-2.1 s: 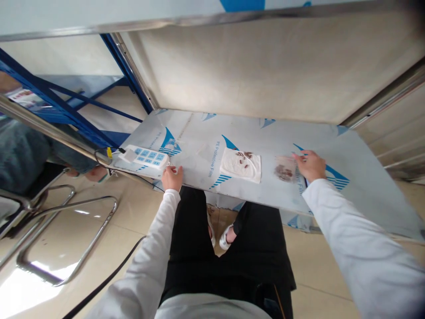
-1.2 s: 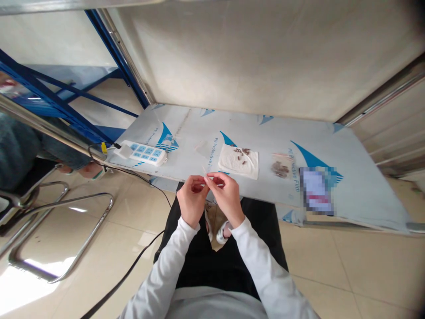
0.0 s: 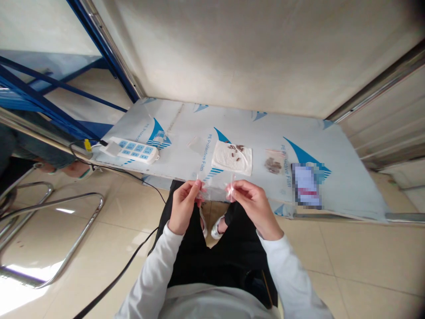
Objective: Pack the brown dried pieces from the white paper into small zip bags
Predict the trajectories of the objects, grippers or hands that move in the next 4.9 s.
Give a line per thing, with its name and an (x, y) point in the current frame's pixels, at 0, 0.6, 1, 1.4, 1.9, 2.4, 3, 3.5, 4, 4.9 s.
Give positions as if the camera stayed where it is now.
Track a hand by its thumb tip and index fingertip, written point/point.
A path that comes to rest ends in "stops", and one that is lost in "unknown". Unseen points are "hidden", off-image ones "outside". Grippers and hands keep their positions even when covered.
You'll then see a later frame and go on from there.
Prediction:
small clear zip bag: (215, 189) (219, 198) (206, 200) (203, 198) (201, 198) (199, 196) (221, 187) (218, 187) (216, 189) (206, 188)
left hand: (199, 181)/(203, 188) (227, 199)/(225, 188) (219, 201)/(213, 192) (214, 199)/(209, 191) (212, 199)/(207, 192) (209, 198)/(204, 191) (227, 189)/(227, 181) (224, 189)/(224, 180) (226, 188)/(224, 179) (217, 186)/(211, 180)
right hand: (230, 190)/(229, 189) (229, 189)/(229, 185) (238, 161)/(234, 162) (241, 148)/(240, 149) (239, 147)/(238, 147) (240, 148)/(238, 148) (232, 187)/(224, 192) (216, 187)/(214, 185) (220, 188)/(212, 188) (241, 151)/(237, 150)

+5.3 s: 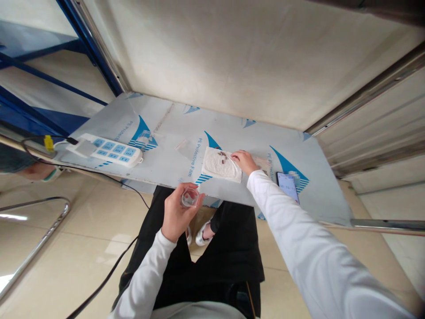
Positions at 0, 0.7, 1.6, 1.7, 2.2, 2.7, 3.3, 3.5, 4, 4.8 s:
small clear zip bag: (189, 198) (204, 200) (221, 216) (221, 210) (222, 222) (223, 227) (226, 225) (227, 227) (263, 173) hidden
small clear zip bag: (186, 149) (186, 149) (186, 149) (186, 149) (186, 149) (186, 149) (186, 149) (186, 149) (186, 149) (182, 158)
pinch of brown dried pieces: (231, 158) (204, 195) hidden hidden hidden hidden hidden hidden hidden hidden
left hand: (202, 196)/(195, 189) (215, 201)/(212, 191) (212, 203)/(210, 204) (211, 205)/(210, 205) (217, 212)/(213, 211) (223, 219)/(220, 214) (228, 221)/(224, 220) (230, 218)/(229, 220) (186, 155)/(182, 152) (185, 157)/(178, 152)
right hand: (232, 158)/(230, 158) (204, 203)/(201, 198) (234, 213)/(235, 199) (232, 212)/(234, 198) (231, 216)/(230, 220) (229, 220)/(227, 223) (231, 223)/(229, 224) (232, 221)/(231, 221) (269, 163)/(271, 159) (207, 187)/(202, 187)

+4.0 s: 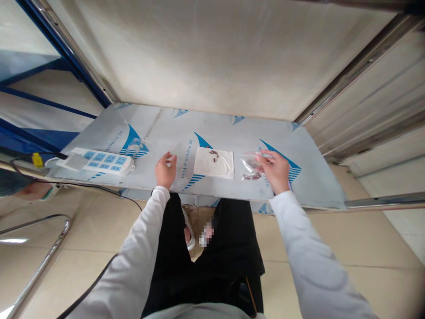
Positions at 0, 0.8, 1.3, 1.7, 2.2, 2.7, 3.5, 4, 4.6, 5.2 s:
small clear zip bag: (178, 152) (173, 162) (187, 189) (194, 192) (184, 208) (184, 219) (201, 202) (194, 198) (191, 203) (193, 199)
pinch of brown dried pieces: (214, 153) (214, 153) (214, 153) (214, 153) (214, 153) (217, 151) (196, 198) hidden hidden hidden
pinch of brown dried pieces: (214, 160) (214, 160) (214, 160) (214, 160) (214, 160) (214, 160) (214, 160) (214, 160) (213, 153) (189, 196)
left hand: (176, 158)/(173, 156) (176, 160)/(169, 156) (192, 193)/(191, 183) (197, 209)/(192, 194) (196, 208)/(188, 203) (194, 218)/(190, 209) (205, 201)/(203, 194) (201, 197)/(194, 192) (201, 201)/(194, 196) (201, 199)/(197, 191)
right hand: (255, 155)/(258, 152) (196, 186)/(192, 187) (189, 184)/(190, 182) (204, 191)/(202, 194) (215, 165)/(213, 165) (217, 153)/(214, 151) (196, 202)/(192, 201) (202, 179)/(198, 181) (214, 153)/(214, 153) (195, 203)/(190, 202)

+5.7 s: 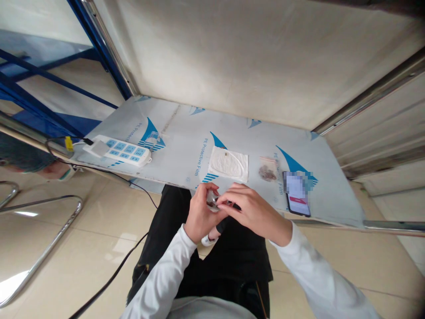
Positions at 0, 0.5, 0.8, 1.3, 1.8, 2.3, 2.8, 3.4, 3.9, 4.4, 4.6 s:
small clear zip bag: (214, 201) (224, 207) (228, 204) (224, 208) (230, 214) (243, 204) (271, 167) hidden hidden hidden hidden
small clear zip bag: hidden hidden hidden hidden hidden hidden hidden (185, 163) (209, 183) (212, 189) (208, 185)
left hand: (227, 207)/(216, 190) (214, 198)/(215, 198) (220, 199)/(220, 197) (223, 202)/(222, 201) (234, 207)/(232, 209) (236, 193)/(242, 203) (177, 155)/(172, 148) (182, 158)/(181, 159) (206, 183)/(210, 182) (220, 203)/(213, 168) (214, 187)/(211, 177)
right hand: (221, 206)/(218, 209) (234, 201)/(229, 206) (233, 200)/(232, 202) (229, 205)/(228, 209) (241, 208)/(238, 212) (253, 191)/(245, 192) (281, 158)/(284, 156) (260, 175)/(258, 169) (212, 181)/(210, 179) (217, 187)/(211, 183) (219, 173)/(217, 172)

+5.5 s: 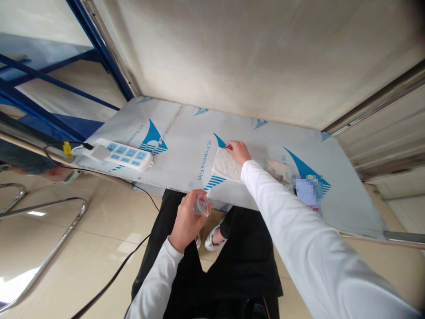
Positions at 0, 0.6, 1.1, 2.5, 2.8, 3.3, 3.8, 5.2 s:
small clear zip bag: (202, 206) (200, 204) (219, 205) (236, 222) (237, 233) (237, 223) (238, 231) (244, 238)
single brown dried piece: (228, 147) (234, 146) (221, 202) hidden hidden hidden hidden hidden
left hand: (209, 204)/(206, 197) (207, 202)/(204, 195) (225, 207)/(224, 194) (231, 216)/(230, 216) (234, 222)/(234, 218) (231, 217)/(228, 216) (233, 222)/(231, 218) (249, 229)/(246, 231)
right hand: (227, 149)/(224, 149) (232, 147)/(232, 147) (222, 207)/(215, 204) (244, 225)/(242, 223) (243, 227)/(242, 225) (251, 225)/(246, 222) (242, 227)/(238, 226) (252, 232)/(250, 235)

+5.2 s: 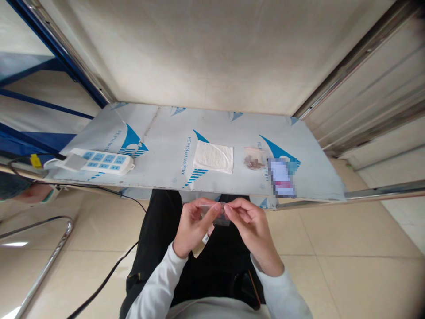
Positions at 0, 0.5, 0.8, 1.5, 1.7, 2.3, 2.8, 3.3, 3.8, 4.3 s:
small clear zip bag: (218, 215) (233, 208) hidden hidden hidden hidden hidden hidden hidden hidden
stack of filled zip bags: (254, 159) (254, 159) (254, 159) (254, 158) (246, 148) (152, 128) (161, 152) stops
left hand: (221, 207)/(221, 210) (216, 197)/(226, 205) (209, 196)/(216, 198) (197, 194)/(204, 197) (193, 194)/(200, 196) (148, 205)/(161, 203) (152, 205)/(164, 204) (182, 186)/(185, 188) (216, 173)/(217, 172) (204, 188)/(206, 189)
right hand: (225, 209)/(224, 212) (237, 189)/(237, 192) unknown

